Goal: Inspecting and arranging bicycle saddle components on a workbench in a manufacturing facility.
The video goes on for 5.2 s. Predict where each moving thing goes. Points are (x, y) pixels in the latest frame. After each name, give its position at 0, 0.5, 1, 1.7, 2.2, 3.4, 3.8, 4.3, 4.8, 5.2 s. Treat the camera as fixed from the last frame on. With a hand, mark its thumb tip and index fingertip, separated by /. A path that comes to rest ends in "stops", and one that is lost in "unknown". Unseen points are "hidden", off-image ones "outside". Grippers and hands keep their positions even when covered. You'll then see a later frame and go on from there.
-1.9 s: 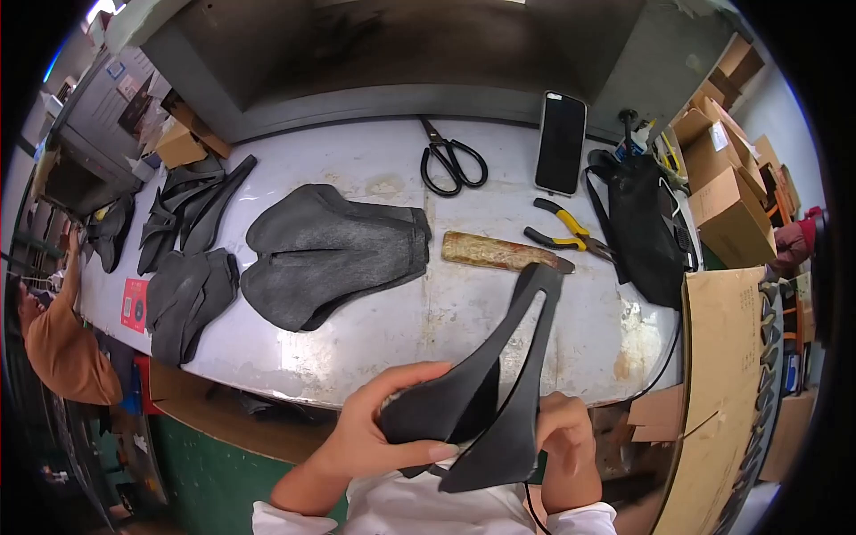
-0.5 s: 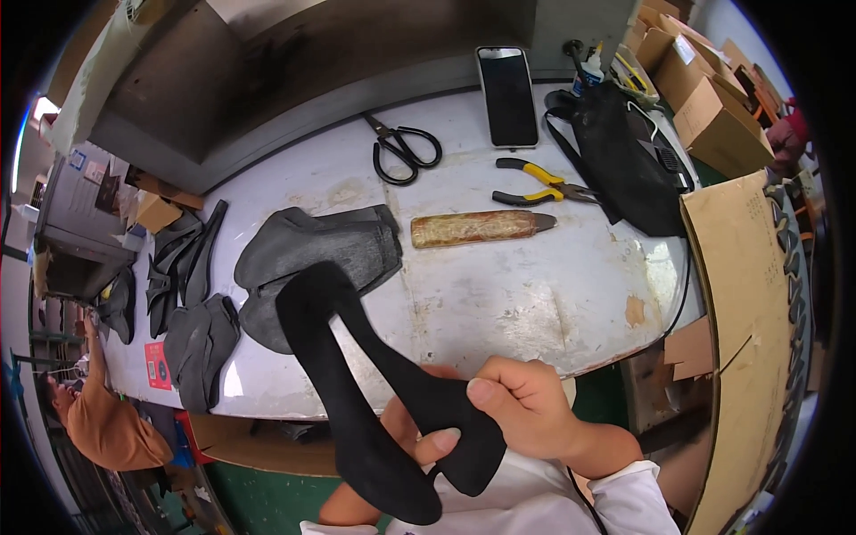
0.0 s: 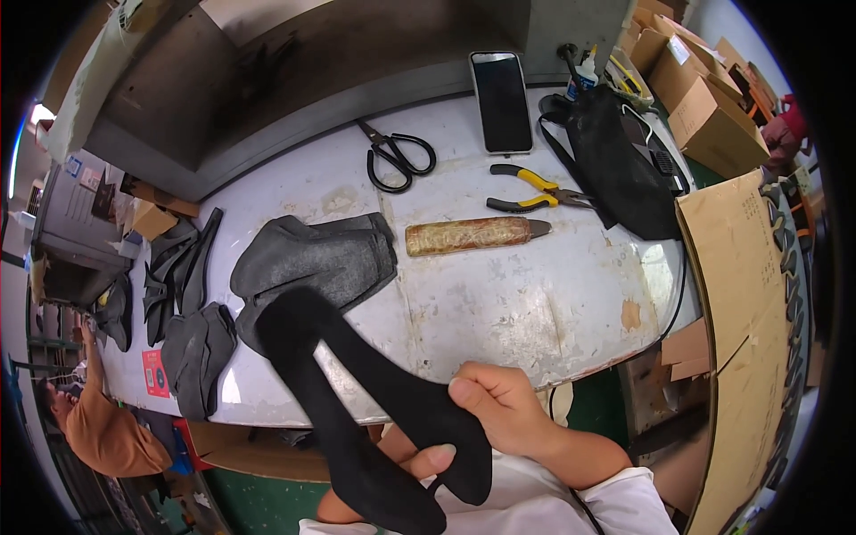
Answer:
black saddle with cover: (374, 408) (393, 389) (439, 431) (376, 435) (370, 453) (429, 472) (418, 452) (398, 437) (404, 364) (348, 387)
left hand: (447, 452)/(451, 415) (453, 441)/(474, 418) (473, 480)/(482, 392) (384, 387)/(398, 392) (330, 389)/(418, 388) (433, 431)/(437, 398) (424, 415)/(451, 392) (376, 392)/(443, 397) (459, 437)/(471, 400) (430, 413)/(431, 392)
right hand: (445, 397)/(452, 412) (473, 423)/(462, 447) (469, 431)/(482, 431) (482, 432)/(466, 435) (439, 415)/(469, 419) (454, 393)/(467, 396) (458, 384)/(449, 390) (470, 446)/(464, 462) (487, 405)/(478, 394) (458, 415)/(472, 394)

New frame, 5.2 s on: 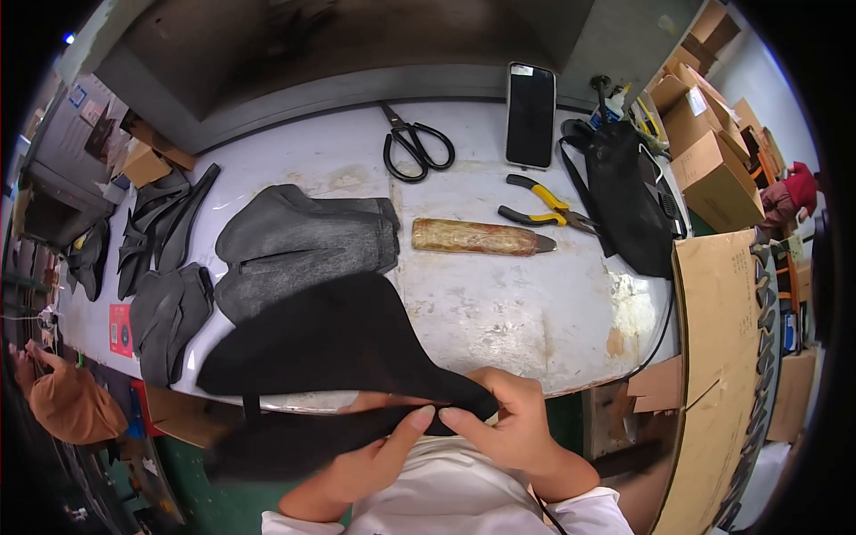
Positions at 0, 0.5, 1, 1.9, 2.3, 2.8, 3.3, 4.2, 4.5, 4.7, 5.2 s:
black saddle with cover: (341, 374) (346, 361) (447, 427) (448, 450) (477, 447) (390, 11) stops
black saddle with cover: (297, 35) (297, 35) (297, 35) (297, 35) (297, 35) (297, 35) (302, 27) (428, 443) (431, 469) stops
left hand: (421, 411)/(423, 390) (387, 407)/(387, 358) (440, 395)/(436, 408) (438, 385)/(446, 384) (451, 373)/(462, 375) (360, 14)/(367, 18) (301, 66)/(283, 55) (454, 425)/(457, 402) (453, 454)/(437, 449) (449, 451)/(440, 444) (429, 437)/(432, 418)
right hand: (446, 416)/(461, 397) (474, 427)/(498, 382) (459, 385)/(471, 342) (460, 393)/(476, 407) (499, 364)/(481, 384) (577, 357)/(552, 362) (571, 358)/(548, 363) (465, 406)/(478, 389) (452, 432)/(468, 436) (436, 411)/(444, 431) (443, 404)/(446, 417)

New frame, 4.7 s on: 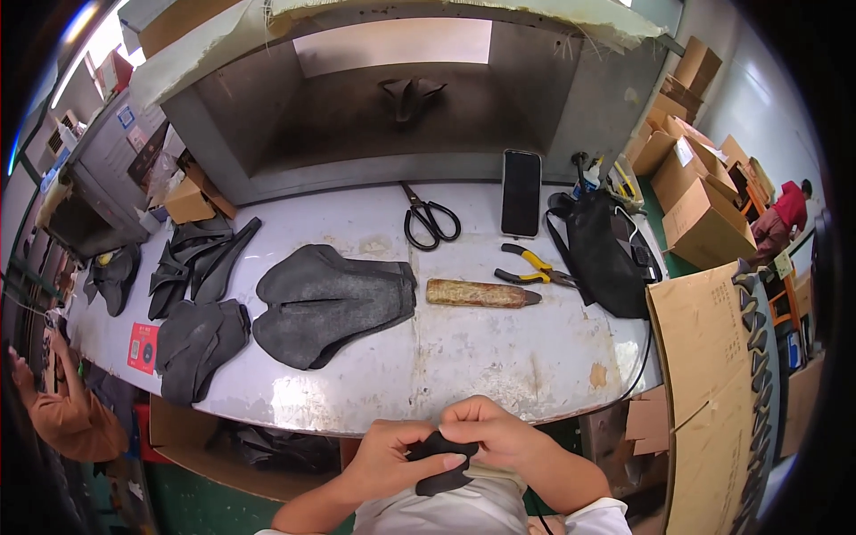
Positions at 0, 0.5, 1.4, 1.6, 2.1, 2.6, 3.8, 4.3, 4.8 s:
black saddle with cover: (441, 463) (444, 466) (446, 463) (442, 455) (427, 444) (446, 440) (439, 469) (423, 417) (429, 425)
left hand: (454, 458)/(446, 453) (438, 445)/(440, 430) (436, 424)/(437, 409) (434, 416)/(435, 403) (407, 397)/(409, 385) (403, 401)/(409, 389) (455, 421)/(446, 437) (450, 422)/(448, 420) (419, 392)/(414, 390)
right hand: (444, 423)/(450, 442) (449, 416)/(452, 431) (447, 463)/(454, 465) (448, 466)/(456, 470) (453, 487)/(469, 486) (482, 430)/(470, 464) (480, 409)/(468, 403) (461, 448)/(455, 412) (465, 440)/(441, 411)

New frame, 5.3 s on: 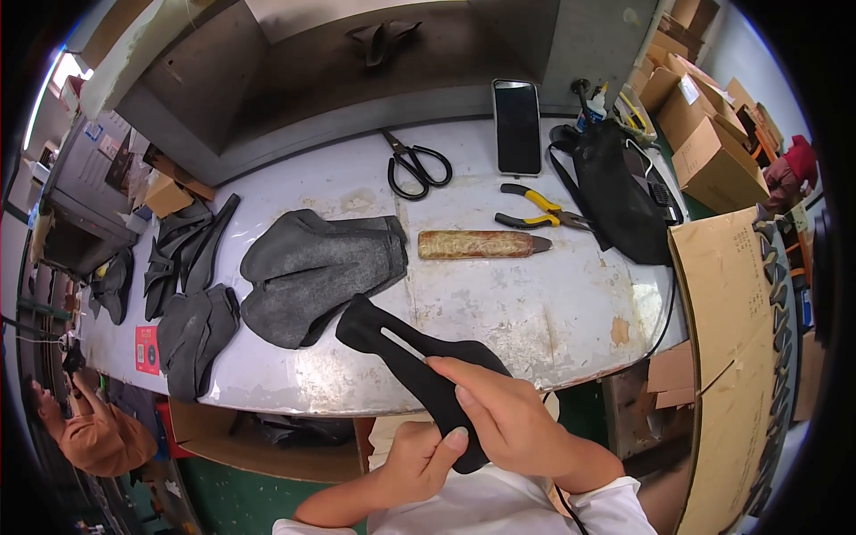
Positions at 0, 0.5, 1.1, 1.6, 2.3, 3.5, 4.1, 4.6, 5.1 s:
black saddle with cover: (428, 374) (378, 394) (389, 421) (394, 440) (415, 437) (452, 421) (481, 402) stops
left hand: (465, 436)/(462, 448) (458, 424)/(448, 402) (421, 439)/(423, 402) (436, 461)/(436, 427) (434, 412)/(449, 397) (362, 388)/(398, 384) (445, 408)/(434, 403) (448, 410)/(432, 420) (435, 408)/(436, 408)
right hand: (465, 393)/(442, 362) (495, 373)/(519, 316) (451, 425)/(458, 396) (462, 417)/(470, 436) (468, 390)/(469, 409) (522, 380)/(510, 403) (454, 440)/(463, 379) (460, 435)/(473, 379) (469, 429)/(466, 390)

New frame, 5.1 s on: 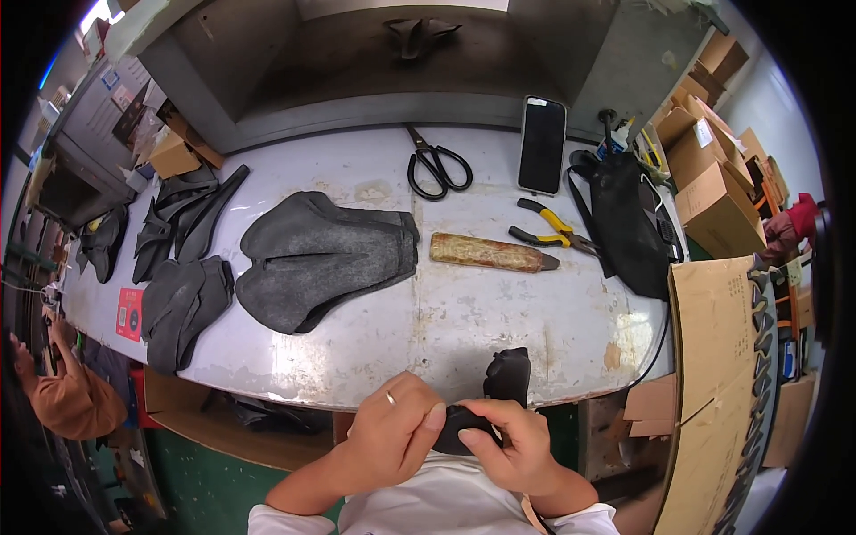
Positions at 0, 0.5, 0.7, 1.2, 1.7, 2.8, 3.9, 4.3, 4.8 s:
black saddle with cover: (481, 408) (466, 427) (460, 434) (471, 419) (473, 418) (493, 392) (336, 311) hidden hidden
left hand: (437, 410)/(436, 411) (439, 416)/(432, 433) (438, 412)/(436, 426) (438, 397)/(447, 416) (397, 397)/(445, 411) (397, 363)/(439, 382) (375, 368)/(412, 378) (410, 370)/(425, 385) (428, 378)/(421, 381)
right hand: (465, 434)/(468, 395) (478, 427)/(494, 356) (476, 426)/(488, 352) (485, 407)/(509, 332) (495, 398)/(516, 329) (531, 391)/(528, 334) (439, 445)/(433, 404) (526, 411)/(526, 396) (727, 459)/(730, 458)

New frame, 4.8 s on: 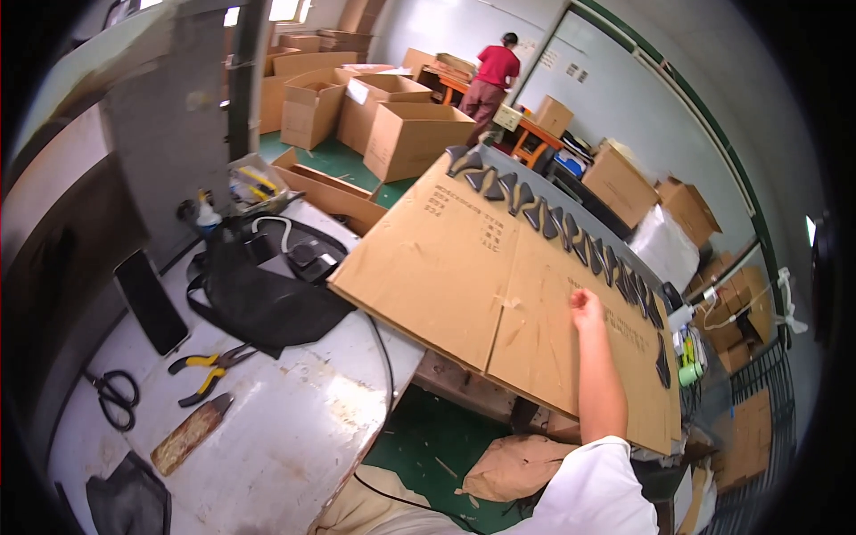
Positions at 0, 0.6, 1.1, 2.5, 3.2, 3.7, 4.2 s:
black foam saddle base: (663, 362) (652, 354) (656, 352) outside outside stops
black leather saddle cover: (130, 500) (130, 500) (130, 500) (130, 500) (130, 500) (141, 516) hidden
left hand: outside outside (219, 534)/outside outside/(237, 522) outside (149, 518)/(146, 519) unknown
right hand: (580, 294)/(581, 290) (661, 371)/(653, 371) (669, 364)/(662, 368) (232, 533)/(224, 516) (211, 502)/(200, 491) (187, 512)/(163, 504) (184, 506)/(158, 501)

